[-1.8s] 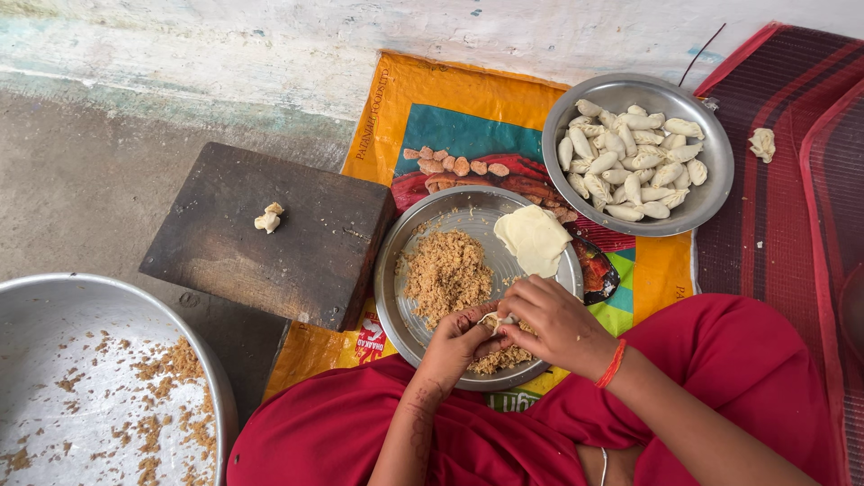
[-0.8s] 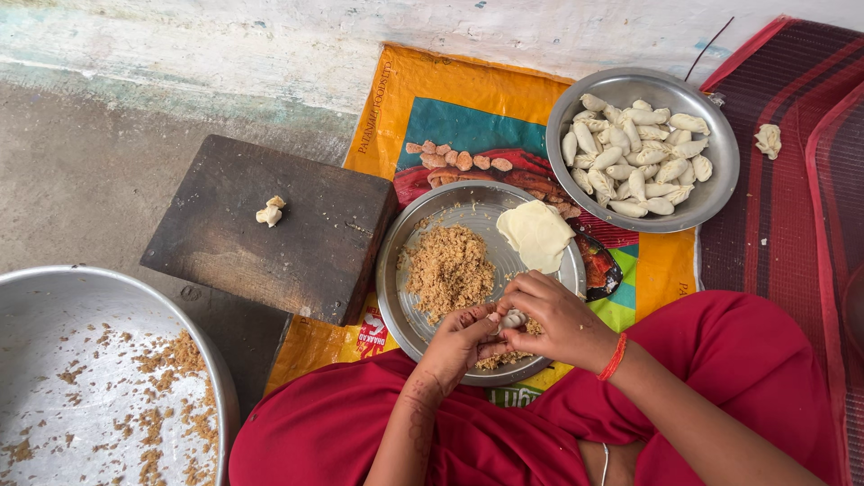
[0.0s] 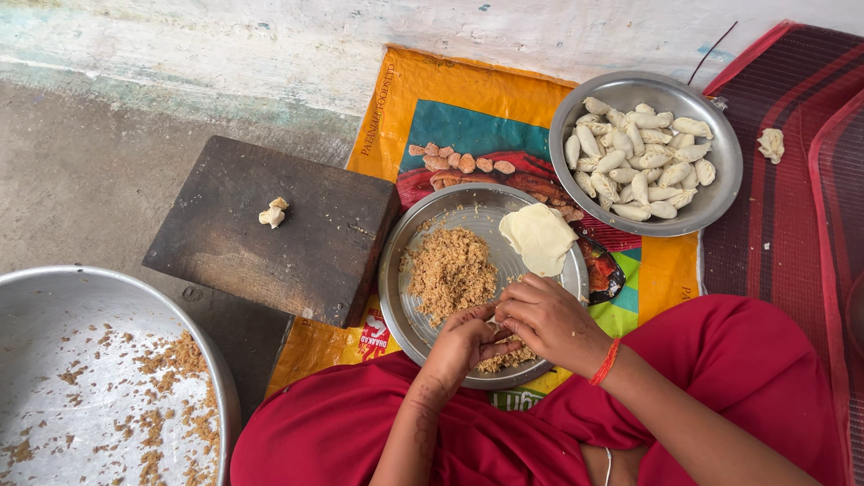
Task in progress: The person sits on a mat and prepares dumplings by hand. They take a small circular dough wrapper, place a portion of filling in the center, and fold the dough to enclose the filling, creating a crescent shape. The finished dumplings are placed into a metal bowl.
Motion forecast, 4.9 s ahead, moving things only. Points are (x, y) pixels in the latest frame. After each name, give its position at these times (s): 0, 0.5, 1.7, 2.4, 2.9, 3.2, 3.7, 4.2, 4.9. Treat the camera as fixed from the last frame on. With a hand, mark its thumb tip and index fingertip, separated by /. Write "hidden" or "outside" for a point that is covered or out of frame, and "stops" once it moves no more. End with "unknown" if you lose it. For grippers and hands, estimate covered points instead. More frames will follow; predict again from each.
pale folded dumpling: (495, 328) (492, 328) (503, 314) (642, 131) stops
pale dough dumpling wrapper: hidden hidden hidden hidden hidden hidden (557, 253) (490, 316) (491, 321)
pale dough dumpling wrapper: (543, 236) (543, 236) (543, 236) (543, 236) (543, 236) (537, 237) (542, 237) (497, 280) (507, 298)
left hand: (488, 331)/(510, 307) (475, 302)/(507, 301) (486, 322)/(503, 298) (440, 295)/(464, 291) (447, 296)/(468, 293) (447, 297)/(468, 294) (453, 298)/(470, 296) (430, 282)/(488, 287) (475, 300)/(490, 303)
right hand: (504, 326)/(504, 319) (503, 334)/(503, 319) (522, 305)/(506, 286) (633, 153)/(626, 156) (564, 232)/(569, 224) (559, 241)/(570, 234) (568, 232)/(571, 232) (527, 257)/(513, 251) (512, 289)/(509, 281)

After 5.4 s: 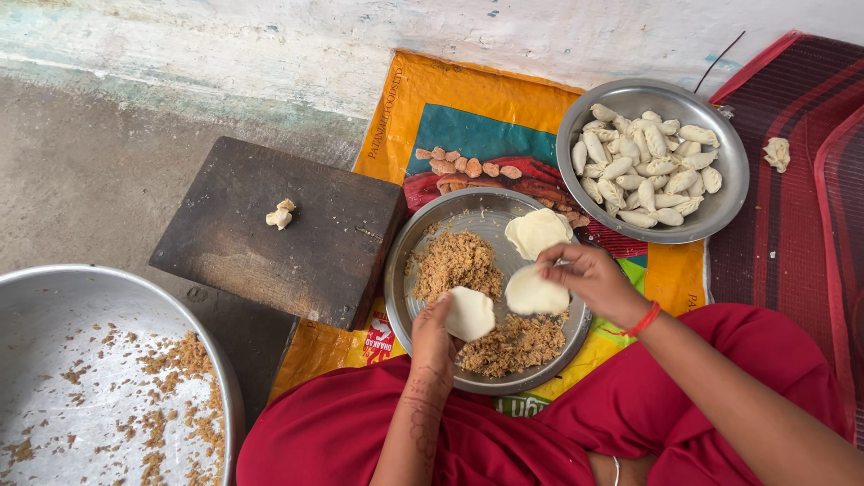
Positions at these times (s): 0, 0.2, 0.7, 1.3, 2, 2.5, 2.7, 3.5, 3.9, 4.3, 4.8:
pale dough dumpling wrapper: (468, 313) (457, 303) (456, 302) (479, 306) (460, 312) (471, 321) (478, 319) (490, 319) (488, 320) (499, 334) (492, 321)
pale dough dumpling wrapper: (536, 290) (542, 234) stops
left hand: (444, 297)/(459, 294) (430, 290)/(446, 286) (439, 290)/(444, 284) (474, 311)/(470, 292) (444, 302)/(452, 296) (456, 296)/(474, 296) (462, 300)/(477, 297) (483, 303)/(494, 298) (491, 308)/(498, 296) (507, 326)/(507, 318) (484, 310)/(493, 306)
right hand: (545, 272)/(537, 267) (555, 243)/(552, 236) (475, 349)/(461, 341) (490, 336)/(497, 338) (499, 311)/(489, 303) (486, 327)/(469, 309) (492, 320)/(479, 310) (516, 316)/(505, 310) (516, 310)/(512, 308) (517, 318)/(513, 312) (516, 336)/(497, 309)

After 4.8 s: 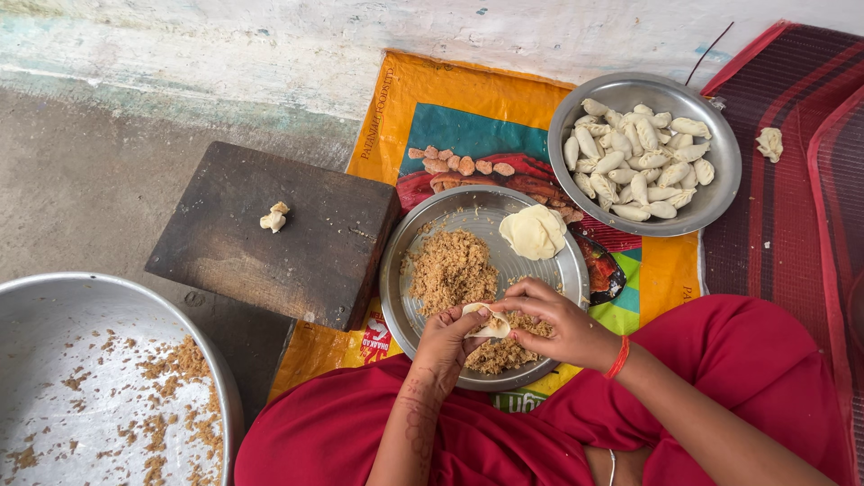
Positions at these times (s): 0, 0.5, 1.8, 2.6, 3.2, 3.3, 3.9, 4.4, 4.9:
left hand: (480, 310)/(489, 306) (498, 320)/(503, 308) (500, 323)/(508, 312) (498, 326)/(510, 315) (499, 332)/(513, 317) (502, 336)/(510, 333) (498, 333)/(494, 292) (495, 330)/(497, 293) (478, 308)/(494, 294)
right hand: (511, 336)/(492, 309) (511, 322)/(512, 310) (515, 327)/(513, 322) (509, 330)/(508, 318) (513, 337)/(512, 323) (514, 339)/(513, 327) (510, 341)/(513, 330) (508, 340)/(508, 325) (508, 347)/(502, 326)

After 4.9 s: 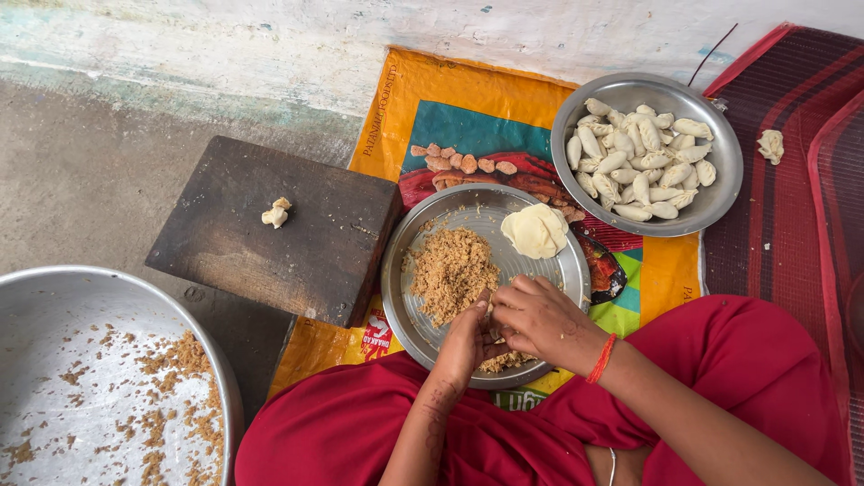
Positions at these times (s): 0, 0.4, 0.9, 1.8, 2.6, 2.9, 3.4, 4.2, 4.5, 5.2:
pale dough dumpling wrapper: (490, 328) (489, 329) (555, 267) (663, 165) stops
pale dough dumpling wrapper: (536, 231) (536, 231) (536, 231) (536, 231) (493, 284) (453, 302) (437, 290) (452, 302) (453, 311) (467, 321)
left hand: (480, 304)/(496, 291) (462, 289)/(504, 298) (452, 291)/(509, 311) (429, 285)/(478, 286) (431, 286)/(476, 290) (435, 289)/(450, 289) (430, 286)/(433, 279) (449, 298)/(440, 294) (434, 301)/(443, 295) (448, 296)/(467, 297)
right hand: (510, 344)/(504, 323) (503, 341)/(496, 323) (498, 349)/(497, 331) (575, 221)/(591, 214) (510, 269)/(496, 270) (498, 267)/(497, 265) (492, 321)/(474, 308) (502, 352)/(490, 335) (502, 329)/(488, 321) (480, 320)/(467, 300)

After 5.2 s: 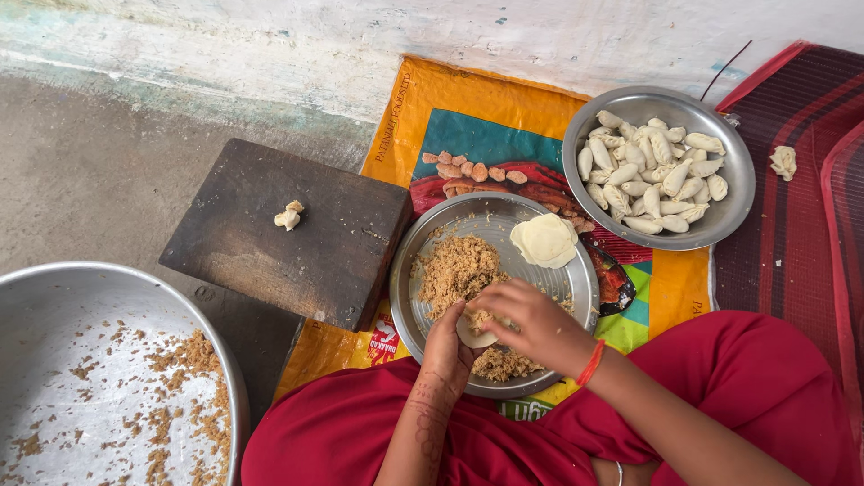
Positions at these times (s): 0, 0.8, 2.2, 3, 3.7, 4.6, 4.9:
pale dough dumpling wrapper: (475, 328) (480, 321) (487, 319) (498, 334) (502, 334) stops
left hand: (456, 302)/(474, 304) (474, 307)/(489, 301) (490, 309)/(500, 299) (503, 325)/(511, 317) (504, 334)/(513, 318) (511, 333)/(517, 320) (505, 325)/(518, 315)
right hand: (488, 327)/(475, 307) (500, 324)/(500, 312) (521, 319)/(515, 311) (523, 324)/(518, 318) (522, 333)/(520, 319) (521, 336)/(524, 323) (524, 329)/(524, 323)

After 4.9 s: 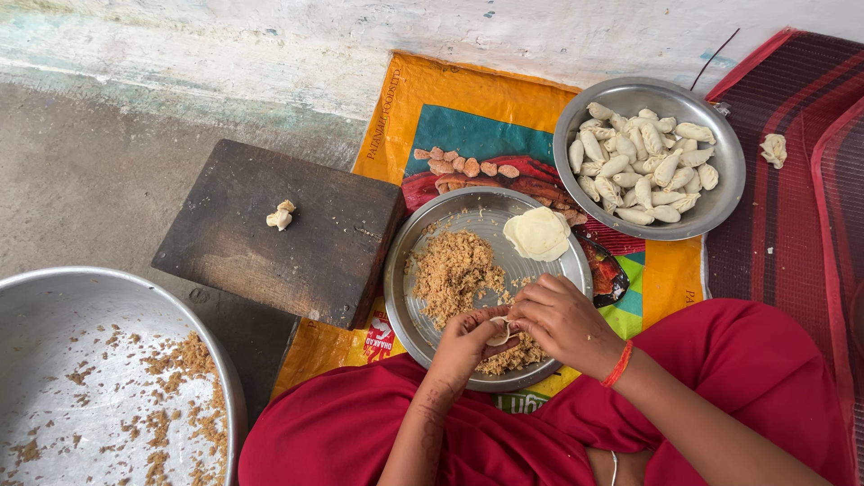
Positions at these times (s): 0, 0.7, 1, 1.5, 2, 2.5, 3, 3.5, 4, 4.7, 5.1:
pale dough dumpling wrapper: (499, 329) (502, 334) (505, 332) (506, 337) (503, 338) (496, 335) (490, 339) (484, 340) (483, 339) (646, 159) (646, 159)
left hand: (499, 321)/(512, 311) (502, 331)/(515, 322) (502, 331)/(509, 302) (505, 342)/(516, 312) (502, 339)/(507, 302) (493, 331)/(504, 296) (467, 309)/(494, 300) (460, 302)/(504, 306) (447, 295)/(492, 306) (433, 288)/(480, 288) (431, 291)/(477, 290)
right hand: (517, 325)/(516, 318) (514, 337)/(512, 326) (518, 343)/(516, 326) (516, 342)/(514, 330) (513, 342)/(511, 330) (512, 348)/(507, 333) (502, 345)/(497, 329) (494, 355)/(492, 336) (480, 349)/(486, 329) (565, 218)/(579, 210) (548, 235)/(557, 224)

